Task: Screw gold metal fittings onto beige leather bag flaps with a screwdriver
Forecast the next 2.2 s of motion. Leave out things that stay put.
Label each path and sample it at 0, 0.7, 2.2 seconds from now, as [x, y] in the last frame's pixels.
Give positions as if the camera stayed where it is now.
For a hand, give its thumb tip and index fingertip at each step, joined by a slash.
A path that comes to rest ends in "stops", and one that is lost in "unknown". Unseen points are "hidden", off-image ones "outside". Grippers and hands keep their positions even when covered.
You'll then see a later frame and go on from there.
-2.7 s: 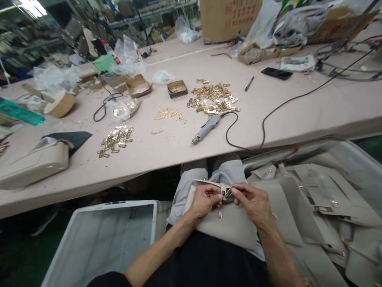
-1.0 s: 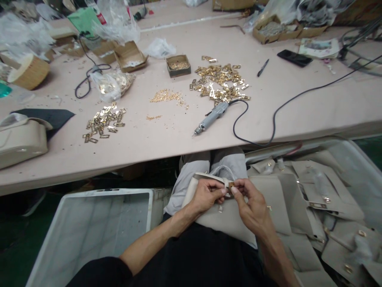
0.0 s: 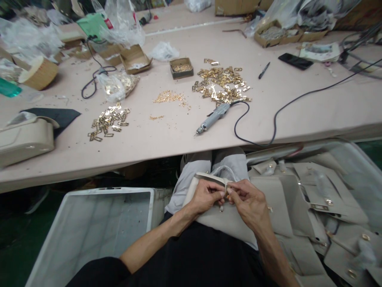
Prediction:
right hand: [229, 189]/[227, 186] [225, 195]/[226, 203] [228, 201]/[229, 197]

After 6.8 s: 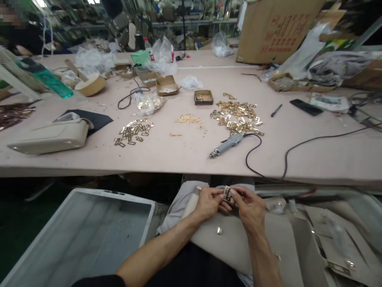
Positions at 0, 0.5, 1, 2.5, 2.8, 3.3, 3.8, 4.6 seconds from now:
beige leather bag: [223, 231] [220, 232] [218, 232] [224, 234] [224, 236] [223, 239] [223, 238] [216, 233]
gold clasp plate: [228, 195] [225, 195] [224, 195] [228, 197] [228, 198] [230, 201] [230, 199] [222, 200]
left hand: [231, 195]/[234, 196] [229, 198]/[232, 195] [226, 199]/[231, 199] [229, 202]/[231, 198] [229, 204]/[231, 199] [230, 207]/[232, 199] [231, 201]/[234, 199] [227, 200]/[229, 212]
right hand: [232, 190]/[232, 189] [228, 189]/[227, 188] [226, 188]/[227, 188] [233, 198]/[228, 189] [232, 199]/[227, 190] [231, 201]/[227, 197] [232, 197]/[228, 194] [224, 197]/[220, 196]

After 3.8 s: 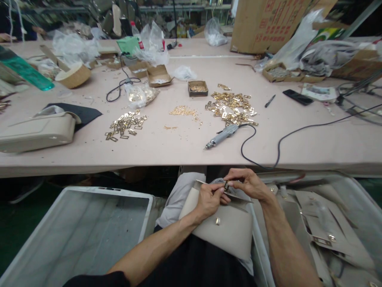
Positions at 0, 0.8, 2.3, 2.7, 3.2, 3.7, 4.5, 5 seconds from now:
beige leather bag: [220, 222] [213, 218] [176, 209] [170, 207] [168, 203] stops
grey electric screwdriver: [222, 136] [222, 136] [220, 132] [203, 126] stops
gold clasp plate: [226, 186] [219, 187] [193, 186] [188, 185] [186, 181] stops
gold backing frame: [227, 187] hidden [193, 186] [188, 185] [186, 181] stops
left hand: [227, 188]/[230, 186] [224, 187]/[225, 198] [191, 189]/[195, 198] [188, 186]/[190, 196] [186, 183]/[188, 193] stops
right hand: [228, 184]/[224, 182] [220, 184]/[216, 183] [214, 122]/[217, 123] [196, 117]/[200, 118] [191, 116]/[194, 117] stops

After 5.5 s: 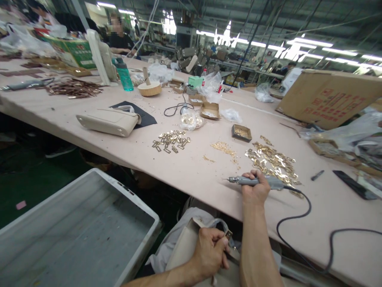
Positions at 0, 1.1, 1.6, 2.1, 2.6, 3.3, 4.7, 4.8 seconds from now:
beige leather bag: [203, 261] [221, 286] outside outside outside outside outside outside
grey electric screwdriver: [257, 183] [302, 262] [302, 265] [305, 270] [304, 270] [304, 269] [308, 265] [308, 265]
gold clasp plate: [229, 234] [235, 241] [234, 241] [234, 245] [233, 245] [234, 245] [235, 249] [235, 249]
gold backing frame: [229, 235] [234, 242] [234, 242] [234, 246] [233, 246] [234, 246] [235, 252] [235, 252]
left hand: [229, 236]/[230, 250] [237, 245]/[236, 255] [237, 244]/[236, 256] [238, 243]/[236, 257] [235, 243]/[235, 257] [237, 242]/[235, 257] [237, 240]/[238, 255] [237, 240]/[238, 255]
right hand: [257, 170]/[259, 173] [284, 238]/[290, 242] [281, 239]/[289, 244] [285, 244]/[292, 249] [283, 243]/[292, 248] [283, 242]/[287, 245] [286, 240]/[292, 244] [287, 241]/[293, 244]

